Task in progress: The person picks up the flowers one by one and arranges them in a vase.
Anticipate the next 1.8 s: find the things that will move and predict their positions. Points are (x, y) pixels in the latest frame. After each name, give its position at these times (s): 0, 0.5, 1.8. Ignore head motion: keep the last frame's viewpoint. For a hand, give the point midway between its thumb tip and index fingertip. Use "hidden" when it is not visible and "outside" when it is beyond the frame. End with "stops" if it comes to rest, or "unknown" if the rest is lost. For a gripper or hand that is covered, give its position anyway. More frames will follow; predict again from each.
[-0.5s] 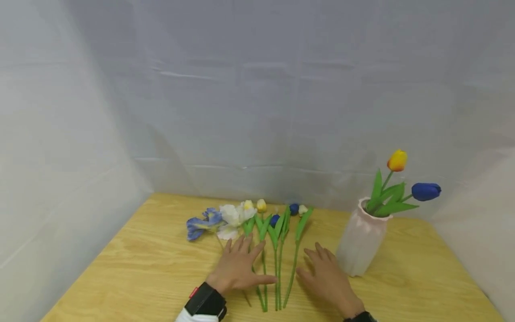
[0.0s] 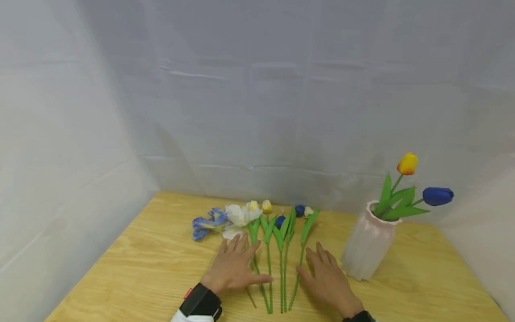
white tulip: (305, 233) (305, 233) (336, 208)
right hand: (294, 254) (294, 250) (318, 235)

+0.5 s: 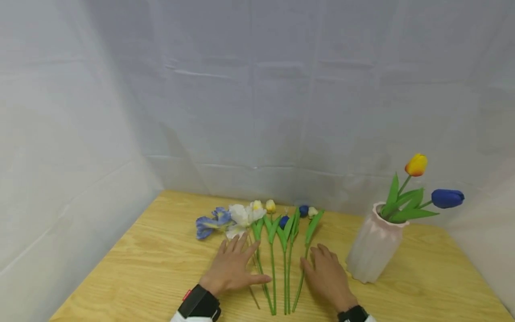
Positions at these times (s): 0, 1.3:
white tulip: (309, 234) (343, 210)
right hand: (298, 251) (323, 237)

